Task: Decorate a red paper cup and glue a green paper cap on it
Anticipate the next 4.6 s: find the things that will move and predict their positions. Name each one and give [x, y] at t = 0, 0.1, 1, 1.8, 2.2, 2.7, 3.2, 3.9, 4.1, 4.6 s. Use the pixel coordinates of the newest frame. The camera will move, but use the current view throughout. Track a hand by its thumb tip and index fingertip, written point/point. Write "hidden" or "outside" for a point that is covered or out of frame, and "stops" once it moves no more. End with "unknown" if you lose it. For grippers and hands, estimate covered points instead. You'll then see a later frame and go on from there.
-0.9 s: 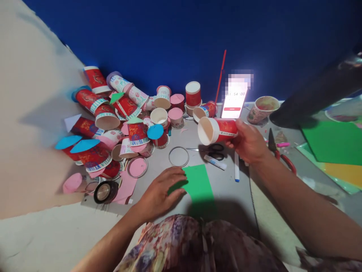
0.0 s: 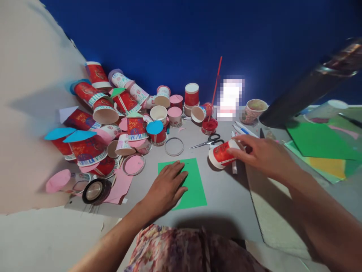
red paper cup: [224, 154] [228, 150] [296, 148] [298, 147] stops
white marker with red markings: [234, 136] [234, 136] [234, 136] [234, 136] [234, 136] [234, 136] [235, 148] [236, 146] [235, 144] [238, 142]
left hand: [185, 187]/[188, 175] [185, 191]/[189, 177] [189, 195]/[197, 180] [190, 197]/[197, 180] [189, 196]/[197, 180] [192, 197]/[197, 180] [191, 196]/[196, 180] [188, 193]/[196, 180] [188, 195]/[196, 180] [181, 189]/[181, 179]
right hand: [227, 151]/[230, 146] [237, 143]/[238, 140] [300, 138]/[309, 131] [249, 134]/[250, 137] [237, 148]/[239, 148] [238, 136]/[241, 140] [238, 145]/[239, 147] [239, 146]/[240, 141] [240, 148]/[236, 141] [243, 148]/[240, 146]

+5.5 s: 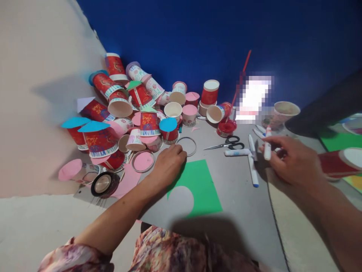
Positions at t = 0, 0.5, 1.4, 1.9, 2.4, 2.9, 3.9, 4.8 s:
metal ring: [186, 147] [199, 172] [198, 174] [198, 174] [198, 174] [198, 174] [199, 173] [198, 176]
white marker with red markings: [268, 143] [281, 142] [240, 165] [212, 181] [212, 184] [218, 175] [249, 142] [201, 171]
left hand: [182, 157]/[183, 159] [193, 186]/[198, 186] [183, 193]/[189, 189] [187, 193]/[190, 191] [186, 193]/[189, 191] [182, 196]/[190, 190] [190, 196]/[199, 190] [199, 209]/[202, 191]
right hand: [267, 148]/[262, 139] [269, 146]/[263, 138] [240, 171]/[231, 170] [217, 189]/[209, 192] [217, 191]/[209, 195] [220, 185]/[209, 186] [239, 159]/[238, 159] [211, 167]/[211, 169]

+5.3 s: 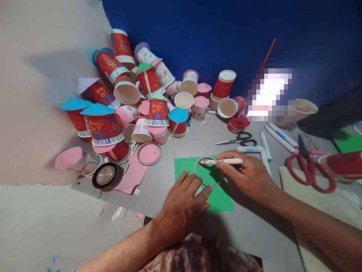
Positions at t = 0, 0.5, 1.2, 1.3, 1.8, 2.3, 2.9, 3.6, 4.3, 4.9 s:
green paper sheet with a round cutout: [204, 184] [204, 184] [204, 184] [204, 184] [204, 184] [204, 184] [204, 184] [204, 184] [193, 174] [213, 144]
metal ring: [209, 172] [209, 172] [209, 172] [209, 172] [209, 172] [209, 172] [208, 171] [165, 170] [161, 167] [160, 159]
white marker with red markings: [222, 162] [220, 166] [222, 158] [217, 155] [213, 164] [254, 165] [249, 167] [253, 174] stops
left hand: [207, 204]/[212, 188] [214, 206]/[207, 192] [209, 201]/[210, 189] [209, 200]/[210, 188] [209, 202]/[210, 187] [205, 199]/[209, 189] [210, 181]/[212, 149] [171, 180]/[157, 152] [169, 174]/[150, 148] [172, 167]/[164, 152]
right hand: [219, 161]/[216, 164] [218, 166]/[216, 171] [220, 155]/[226, 163] [217, 153]/[221, 159] [209, 161]/[210, 165] [248, 165]/[244, 167] [261, 184]/[252, 175] [224, 196]/[224, 199] [219, 188]/[219, 188] [252, 153]/[244, 152]

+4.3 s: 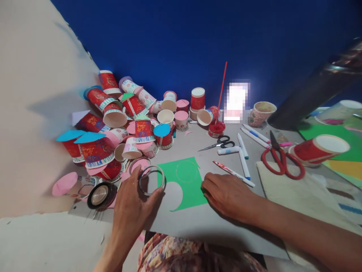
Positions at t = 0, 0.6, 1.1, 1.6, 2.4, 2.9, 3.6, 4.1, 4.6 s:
red paper cup: [318, 150] [318, 150] [318, 150] [318, 150] [318, 150] [318, 150] [275, 145] [197, 145] [191, 151]
green paper sheet with a round cutout: [182, 183] [190, 152] [186, 170] [181, 174] [174, 178] stops
metal ring: [152, 181] [149, 173] [147, 170] stops
white marker with red markings: [234, 174] [234, 174] [234, 174] [234, 174] [221, 163] outside [334, 115] [236, 137] [228, 147]
left hand: [158, 186]/[140, 164] [158, 178]/[151, 166] [185, 172]/[179, 176] unknown
right hand: [207, 192]/[207, 192] [220, 156]/[216, 156] [221, 162]/[220, 161] [243, 150]/[245, 155] [228, 169]/[232, 170] [340, 125]/[333, 120] [311, 122]/[310, 138] [225, 135]/[216, 138] [222, 149]/[217, 138]

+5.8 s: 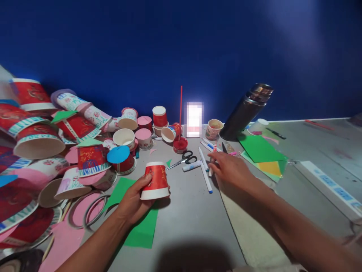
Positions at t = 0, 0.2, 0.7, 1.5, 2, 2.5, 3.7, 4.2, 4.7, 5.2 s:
red paper cup: [156, 181] [156, 182] [154, 180] [158, 182] [159, 184] [161, 185] [161, 186] stops
white marker with blue end: [206, 178] [206, 178] [205, 175] [190, 186] [193, 191] [187, 200] [182, 210] [184, 204] stops
right hand: [211, 164]/[207, 157] [217, 160]/[214, 155] [204, 180]/[211, 179] [192, 185]/[183, 177] [191, 188]/[187, 185] [186, 197]/[182, 195] [184, 205]/[178, 207] [184, 201]/[179, 201] stops

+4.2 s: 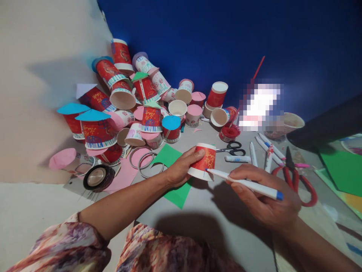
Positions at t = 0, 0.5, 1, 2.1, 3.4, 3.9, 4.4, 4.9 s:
white marker with blue end: [245, 184] [245, 182] [246, 182] [245, 190] [254, 190] [254, 191] [255, 191] [256, 195]
left hand: [207, 151]/[210, 152] [207, 151]/[210, 152] [206, 151]/[209, 151] [203, 151]/[209, 149] stops
right hand: [232, 182]/[230, 180] [233, 182]/[230, 179] [233, 181]/[230, 178] [234, 185]/[228, 183] [238, 184]/[234, 181] [238, 185]/[233, 183] [239, 186]/[234, 184] [240, 190]/[235, 188]

